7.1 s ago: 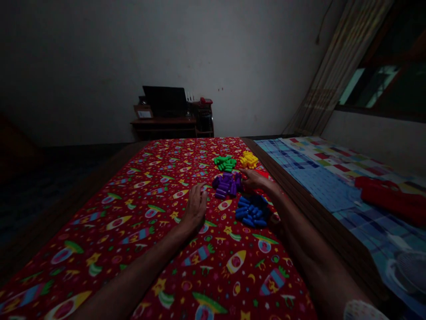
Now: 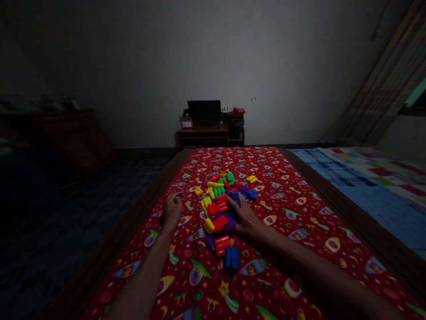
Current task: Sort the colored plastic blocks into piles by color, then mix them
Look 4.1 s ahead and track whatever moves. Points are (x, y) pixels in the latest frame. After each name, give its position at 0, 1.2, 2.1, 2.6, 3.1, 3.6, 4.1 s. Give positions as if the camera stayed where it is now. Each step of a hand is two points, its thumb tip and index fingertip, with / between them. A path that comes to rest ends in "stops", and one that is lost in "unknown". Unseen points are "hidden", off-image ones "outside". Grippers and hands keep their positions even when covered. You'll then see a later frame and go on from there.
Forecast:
pile of multicolored plastic blocks: (222, 210) (206, 194) (209, 204) (210, 212) (213, 208) (206, 208) (200, 205)
left hand: (177, 200)/(183, 195) (215, 210)/(222, 198) (192, 186)/(189, 177) (188, 184)/(189, 182) (210, 178)/(212, 184) (236, 236)/(242, 219) (220, 213)/(221, 205)
right hand: (228, 225)/(227, 198) (218, 174)/(212, 175) (202, 163)/(200, 173) (194, 187)/(195, 194) unknown

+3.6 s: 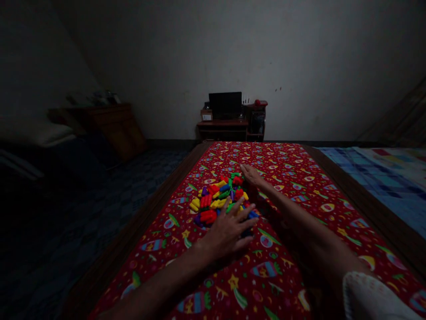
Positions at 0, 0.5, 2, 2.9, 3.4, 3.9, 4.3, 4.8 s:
pile of multicolored plastic blocks: (220, 201) (214, 197) (216, 197) (216, 200) (228, 202) (243, 205) stops
left hand: (249, 233)/(256, 217) (234, 208)/(236, 200) (220, 224)/(226, 206) (191, 175)/(196, 172) unknown
right hand: (238, 166)/(235, 172) (239, 183)/(233, 190) (295, 198)/(290, 195) (317, 201)/(313, 197) stops

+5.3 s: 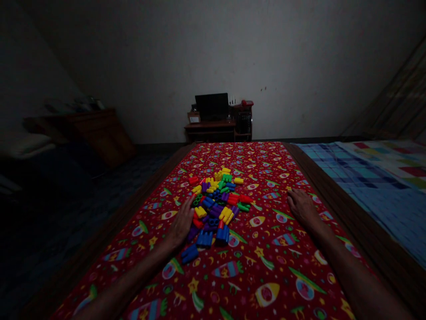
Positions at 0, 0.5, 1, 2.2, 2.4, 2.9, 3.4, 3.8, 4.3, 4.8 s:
pile of multicolored plastic blocks: (216, 207) (233, 206) (234, 206) (247, 195) (243, 197) (239, 194) (237, 195) (236, 194) (231, 194) (234, 195)
left hand: (191, 207)/(194, 195) (228, 186)/(232, 176) (215, 166)/(218, 169) (242, 219)/(256, 217) (262, 239)/(276, 234) (255, 213)/(263, 203) (233, 222)/(228, 191) (231, 200)/(226, 180) (209, 181)/(211, 177) (210, 182)/(214, 180)
right hand: (288, 197)/(286, 193) (288, 197)/(285, 193) (288, 196)/(285, 193) (289, 196)/(285, 193) (288, 196)/(284, 194) (289, 196)/(284, 195) (253, 194)/(254, 185) (255, 182)/(253, 175) (250, 180)/(245, 175) (261, 177)/(258, 177)

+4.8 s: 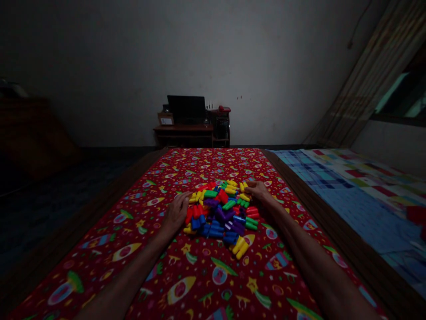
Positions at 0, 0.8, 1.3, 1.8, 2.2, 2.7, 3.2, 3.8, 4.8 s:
yellow plastic block: (243, 187) (275, 179) stops
yellow plastic block: (244, 197) (244, 197) (271, 179) (269, 185) stops
yellow plastic block: (231, 189) (231, 189) (231, 189) (230, 191) (268, 175) (260, 179) stops
yellow plastic block: (232, 183) (232, 183) (232, 183) (232, 183) (232, 183) (231, 183) (266, 175) hidden hidden
right hand: (245, 189)/(242, 188) (247, 193)/(245, 193) (274, 179)/(271, 178) (230, 196)/(225, 190) (268, 179)/(266, 177) (236, 193)/(226, 188) (265, 181)/(261, 180) (221, 191)/(219, 197) (226, 187)/(226, 190)

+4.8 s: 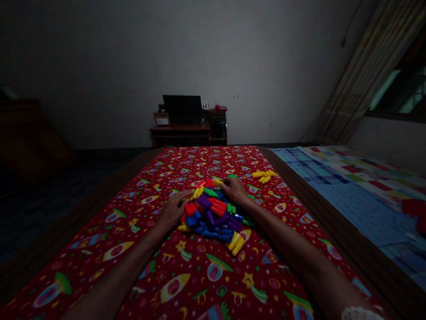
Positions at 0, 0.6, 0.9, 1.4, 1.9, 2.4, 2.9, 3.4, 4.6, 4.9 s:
yellow plastic block: (218, 181) (273, 176) (271, 177) (271, 177) hidden hidden hidden hidden hidden hidden
yellow plastic block: (198, 192) (198, 192) (198, 192) (204, 195) (254, 168) (255, 174) (255, 174) hidden hidden hidden
yellow plastic block: hidden (185, 196) (185, 193) (185, 195) (186, 198) (188, 197) (195, 201) (255, 161) hidden hidden
yellow plastic block: hidden hidden hidden hidden hidden hidden hidden (203, 205) (238, 166) (260, 174)
left hand: (188, 199)/(194, 194) (187, 198)/(183, 190) (187, 195)/(185, 188) (197, 206)/(201, 196) (191, 197)/(189, 188) (190, 194)/(188, 186) (200, 207)/(193, 182) (190, 196)/(194, 186) (188, 200)/(195, 192) (188, 199)/(195, 191)
right hand: (221, 183)/(222, 187) (276, 176)/(274, 176) (243, 172)/(239, 169) (205, 197)/(200, 193) (254, 168)/(256, 174) (260, 169)/(259, 169) (203, 208)/(199, 205) (258, 165)/(256, 165) (235, 168)/(233, 166) (261, 165)/(261, 162)

